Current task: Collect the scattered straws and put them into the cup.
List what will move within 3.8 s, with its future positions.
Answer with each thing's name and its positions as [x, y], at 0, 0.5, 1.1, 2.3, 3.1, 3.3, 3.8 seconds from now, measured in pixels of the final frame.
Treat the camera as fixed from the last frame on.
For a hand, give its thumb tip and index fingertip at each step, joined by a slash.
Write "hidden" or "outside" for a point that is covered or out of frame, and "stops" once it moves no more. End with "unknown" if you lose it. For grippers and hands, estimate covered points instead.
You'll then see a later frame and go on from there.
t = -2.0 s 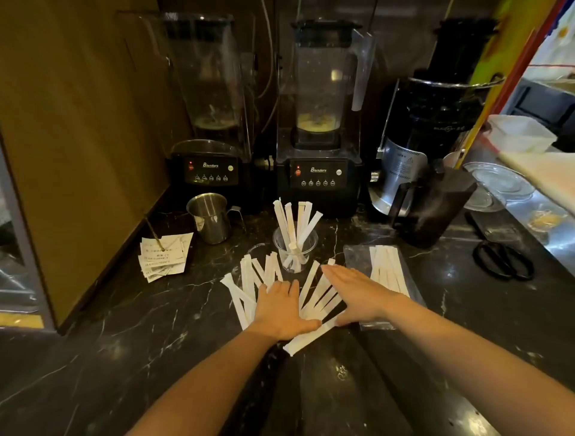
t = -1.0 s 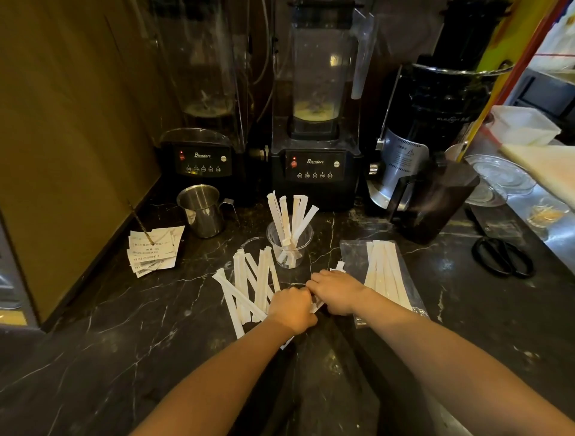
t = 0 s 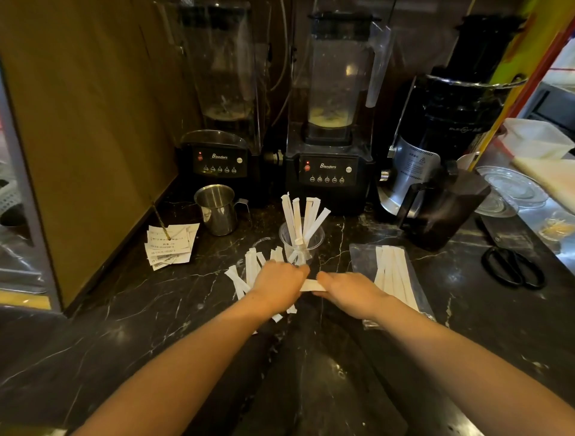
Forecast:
bunch of white paper-wrapped straws: [311, 286] [288, 228] [219, 253] [197, 290] [209, 288] [212, 282] [244, 250]
bunch of white paper-wrapped straws: [253, 277] [253, 277] [253, 277] [254, 286] [266, 281] [266, 272] [260, 236]
left hand: [300, 279]/[302, 265] [264, 238]/[243, 214] [230, 224]/[228, 247] [204, 250]/[202, 268] [218, 251]/[218, 266] [222, 247]/[220, 262] [254, 215]/[265, 215]
right hand: [312, 288]/[316, 281] [290, 248]/[290, 260] [217, 278]/[217, 295] [234, 294]/[268, 272] [275, 284]/[276, 281] [268, 281]/[274, 275] [249, 246]/[253, 245]

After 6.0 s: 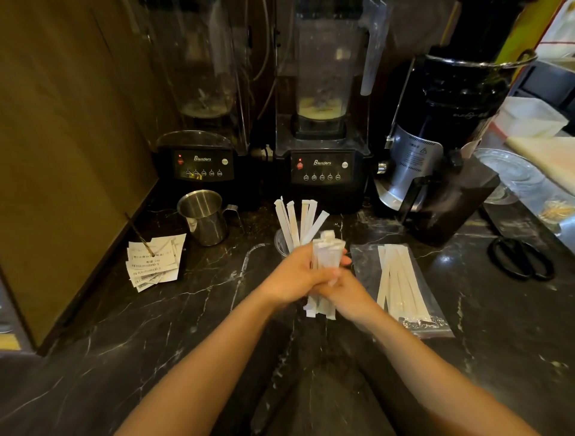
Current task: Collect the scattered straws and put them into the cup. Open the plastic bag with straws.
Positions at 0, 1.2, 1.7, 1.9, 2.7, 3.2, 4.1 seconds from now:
bunch of white paper-wrapped straws: [324, 272] [297, 234] hidden hidden hidden hidden hidden
bunch of white paper-wrapped straws: [328, 272] [299, 234] hidden hidden hidden hidden hidden
left hand: [339, 270]/[350, 254] [298, 198]/[303, 181] [305, 222]/[306, 196] [306, 218]/[307, 190] [397, 254]/[384, 215] [386, 308]/[360, 273] [386, 305]/[386, 295]
right hand: [307, 280]/[296, 272] [287, 210]/[295, 183] [301, 223]/[305, 195] [302, 223]/[309, 189] [406, 244]/[429, 216] [419, 301]/[448, 289] [421, 305]/[432, 298]

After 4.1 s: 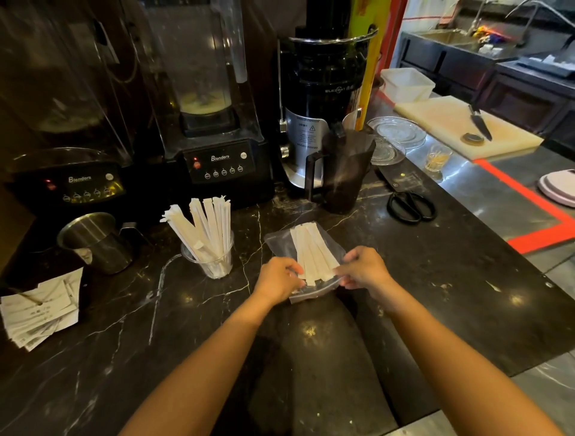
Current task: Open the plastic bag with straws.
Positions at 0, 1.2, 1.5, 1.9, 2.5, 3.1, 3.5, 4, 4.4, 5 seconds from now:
clear plastic zip bag: [310, 261] [279, 272] [279, 271] [283, 276] [284, 278] [282, 278] [284, 277] [284, 279] [282, 277] [287, 275]
bunch of white paper-wrapped straws: [314, 253] [275, 260] [277, 273] [283, 278] [285, 283] [282, 285] [285, 283] [285, 286] [282, 282] [287, 283]
left hand: [303, 281]/[303, 271] [282, 224]/[275, 241] [282, 216]/[290, 237] [286, 216]/[292, 238] [290, 221]/[295, 243] [289, 222]/[296, 245] [285, 221]/[294, 242] [290, 226]/[292, 243] [288, 224]/[290, 241] [284, 231]/[290, 243]
right hand: [333, 271]/[340, 262] [277, 212]/[295, 201] [261, 231]/[270, 239] [261, 233]/[276, 243] [264, 240]/[270, 251] [267, 244]/[271, 254] [271, 235]/[282, 251] [278, 233]/[275, 247] [277, 230]/[272, 245] [285, 231]/[284, 247]

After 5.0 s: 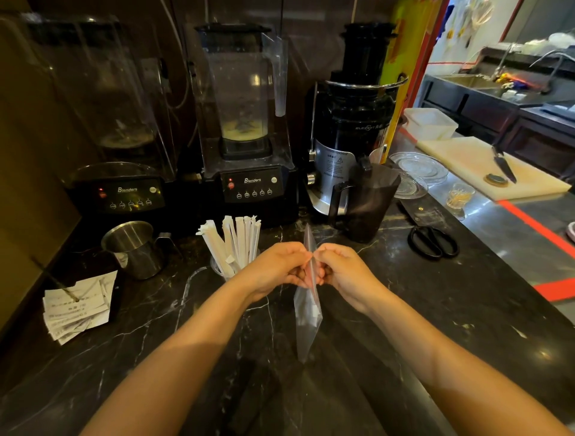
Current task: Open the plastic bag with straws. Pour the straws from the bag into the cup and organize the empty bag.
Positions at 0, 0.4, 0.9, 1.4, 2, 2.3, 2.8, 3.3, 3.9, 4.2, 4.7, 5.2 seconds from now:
clear plastic zip bag: [308, 297] [305, 284] [306, 293] [294, 291] [322, 305] [318, 266] [241, 192] [213, 201] [223, 181] [241, 141] [328, 163] [322, 266]
bunch of white paper-wrapped straws: [311, 304] [306, 287] [311, 296] [291, 295] [319, 301] [335, 258] [260, 177] [227, 202] [234, 240] hidden hidden hidden
left hand: [312, 253]/[318, 266] [294, 258]/[290, 264] [276, 258]/[271, 253] [299, 253]/[309, 249] [347, 271]/[363, 256] [270, 204]/[267, 185] [253, 193]/[255, 164] [224, 208]/[221, 177] [215, 177]/[221, 167] [228, 132]/[237, 127] [306, 177]/[310, 167] [302, 271]/[292, 233]
right hand: [312, 254]/[312, 269] [327, 252]/[329, 266] [352, 271]/[362, 283] [325, 288]/[325, 266] [322, 263]/[313, 265] [317, 245]/[304, 238] [249, 167]/[243, 145] [221, 185]/[213, 164] [232, 171]/[228, 151] [260, 148]/[258, 137] [349, 158]/[351, 161] [346, 267]/[345, 262]

